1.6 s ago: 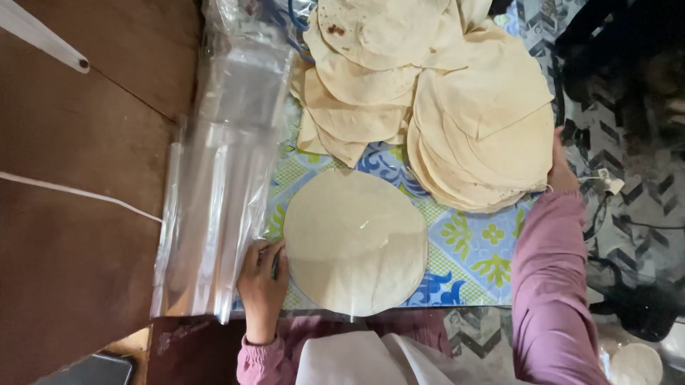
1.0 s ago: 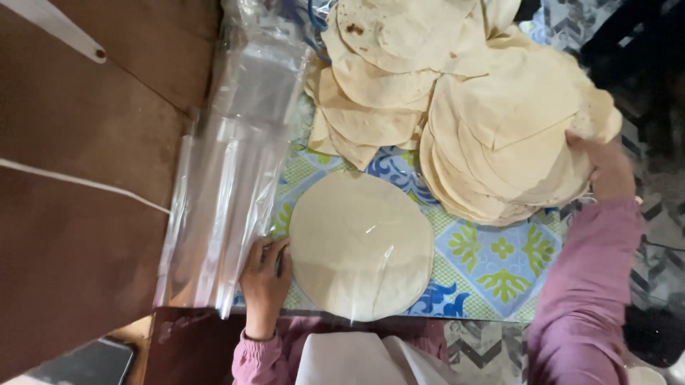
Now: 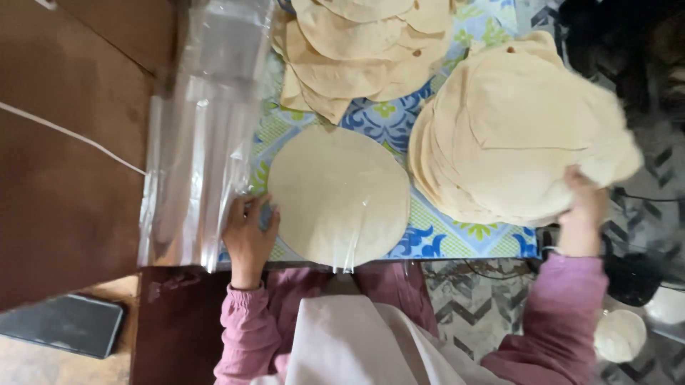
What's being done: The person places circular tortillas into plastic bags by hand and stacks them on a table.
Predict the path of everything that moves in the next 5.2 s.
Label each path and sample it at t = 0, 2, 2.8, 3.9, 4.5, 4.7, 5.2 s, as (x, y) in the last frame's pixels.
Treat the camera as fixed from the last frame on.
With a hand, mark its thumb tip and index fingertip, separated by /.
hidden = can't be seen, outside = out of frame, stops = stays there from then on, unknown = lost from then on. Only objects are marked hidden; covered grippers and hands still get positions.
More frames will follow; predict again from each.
pile of tortillas: (514, 134) (442, 135) stops
plain round tortilla: (541, 118) hidden (315, 219) (306, 194) (306, 189) stops
left hand: (275, 210)/(268, 196) (269, 212)/(263, 198) (290, 211)/(275, 201) (263, 199)/(224, 170) (282, 214)/(231, 187) (298, 234)/(240, 197) (334, 225)/(305, 190)

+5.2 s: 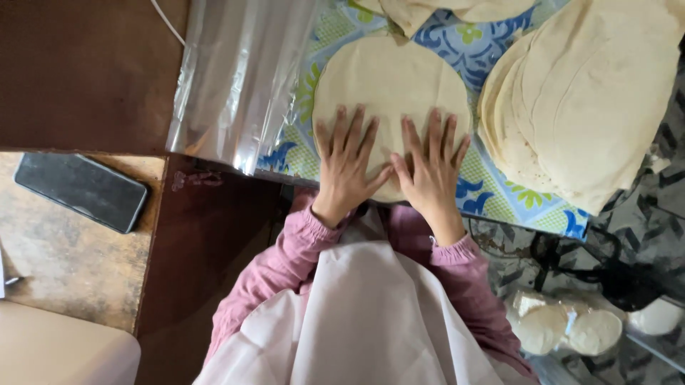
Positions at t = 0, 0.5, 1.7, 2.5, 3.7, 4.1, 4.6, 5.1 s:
stack of clear plastic bags: (241, 80) (241, 80) (241, 80) (241, 80) (240, 30) (247, 41) stops
clear plastic sheet: hidden hidden (351, 102) (348, 64) (495, 126) (482, 134) (365, 174) (335, 219)
left hand: (390, 166)/(375, 117) (313, 121)/(283, 89) (365, 152)/(357, 121) (324, 123)/(309, 78) (252, 12)/outside (297, 89)/(290, 34) (369, 113)/(385, 113) (270, 5)/outside
right hand: (396, 155)/(410, 120) (383, 160)/(404, 119) (381, 121)/(387, 103) (374, 97)/(374, 106) (513, 178)/(502, 190) (485, 193)/(473, 188) (427, 255)/(409, 257) (426, 251)/(399, 263)

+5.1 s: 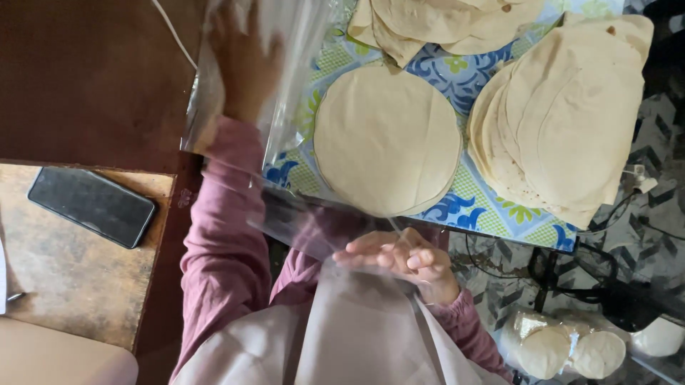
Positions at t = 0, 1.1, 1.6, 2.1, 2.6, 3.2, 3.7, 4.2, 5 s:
clear plastic sheet: (337, 230) (404, 146) (388, 141) (386, 132) (382, 136) (380, 137) (384, 135) stops
left hand: (276, 41)/(261, 6) (345, 146)/(351, 131) (344, 119)/(326, 111) (317, 106)/(310, 108) (309, 115)/(301, 109) (315, 122)/(303, 110) (318, 120)/(312, 108) (319, 125)/(317, 108) (319, 130)/(316, 122)
right hand: (423, 259)/(398, 270) (480, 173)/(475, 166) (455, 149)/(467, 131) (448, 143)/(452, 125) (451, 136)/(452, 125) (447, 145)/(447, 124) (443, 147)/(453, 120) (546, 105)/(588, 87) (572, 102)/(572, 92)

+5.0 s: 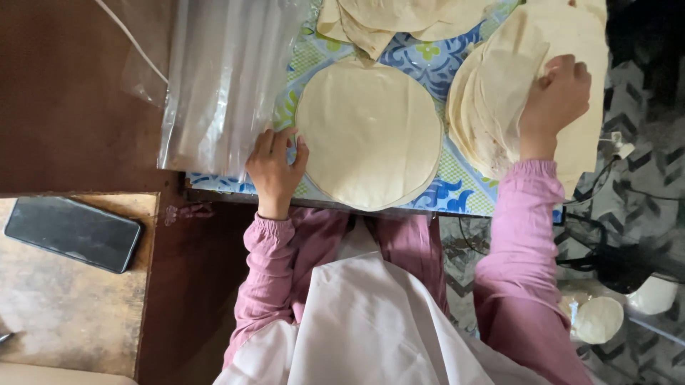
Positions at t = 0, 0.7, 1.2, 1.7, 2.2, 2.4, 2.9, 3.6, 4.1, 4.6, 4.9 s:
tortilla with brown spots: (557, 96) (600, 117) (495, 120) (367, 124) (371, 132) (366, 138) (363, 130) (364, 139) stops
clear plastic sheet: hidden hidden hidden hidden hidden hidden hidden (249, 97) (326, 143) (471, 142) (469, 182)
left hand: (298, 140)/(294, 132) (300, 139)/(297, 130) (307, 144)/(308, 126) (313, 145)/(308, 133) (305, 135)/(299, 133) (302, 154)/(294, 155) (300, 156)/(290, 151) (241, 130)/(235, 114) (390, 204)/(377, 195) (187, 108)/(191, 121) (231, 54)/(221, 38)
right hand: (549, 83)/(549, 73) (628, 99)/(631, 98) unknown

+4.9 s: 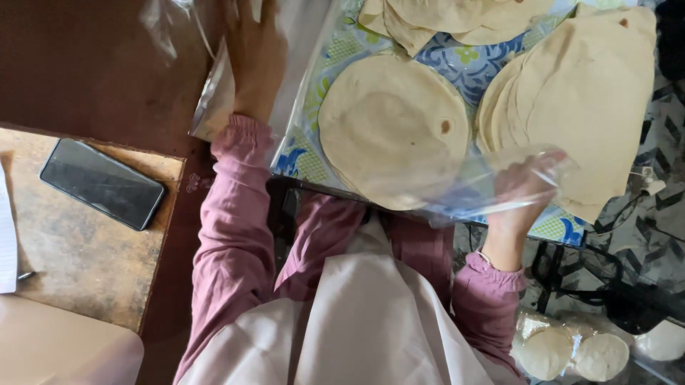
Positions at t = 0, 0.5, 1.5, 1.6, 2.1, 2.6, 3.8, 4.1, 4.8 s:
stack of clear plastic bags: (273, 70) (269, 71) (269, 71) (269, 71) (269, 71) (310, 53) (264, 83) stops
clear plastic sheet: (492, 187) (428, 194) (406, 153) (412, 167) (546, 177) (455, 192) (391, 212) (397, 124) (389, 131)
left hand: (274, 33)/(267, 16) (414, 220)/(445, 180) (414, 207)/(381, 146) (433, 223)/(441, 178) (260, 40)/(272, 35) (334, 78)/(311, 6) (352, 162)/(377, 150) (359, 102)/(354, 96) (323, 88)/(316, 93)
right hand: (537, 162)/(526, 172) (461, 173)/(460, 175) (448, 197)/(451, 182) (441, 212)/(438, 191) (644, 200)/(604, 219) (455, 187)/(435, 179) (487, 190)/(440, 180) (467, 131)/(466, 125) (460, 126)/(473, 109)

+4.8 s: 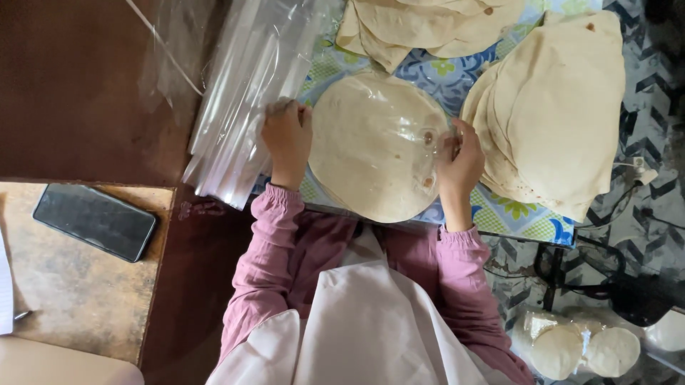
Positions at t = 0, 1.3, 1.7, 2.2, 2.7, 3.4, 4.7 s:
stack of clear plastic bags: (252, 102) (252, 102) (252, 102) (252, 102) (252, 102) (252, 102) (263, 74)
clear plastic sheet: (377, 148) (376, 147) (377, 147) (383, 144) (384, 135) stops
left hand: (309, 110)/(303, 116) (316, 150)/(298, 134) (314, 150)/(297, 135) (327, 143)/(304, 114) (371, 129)/(350, 80) (348, 127)/(338, 96) (299, 55)/(310, 33)
right hand: (446, 138)/(457, 121) (439, 194)/(457, 153) (437, 197)/(456, 155) (432, 183)/(447, 153) (382, 108)/(412, 72) (373, 106)/(401, 68) (385, 106)/(407, 69)

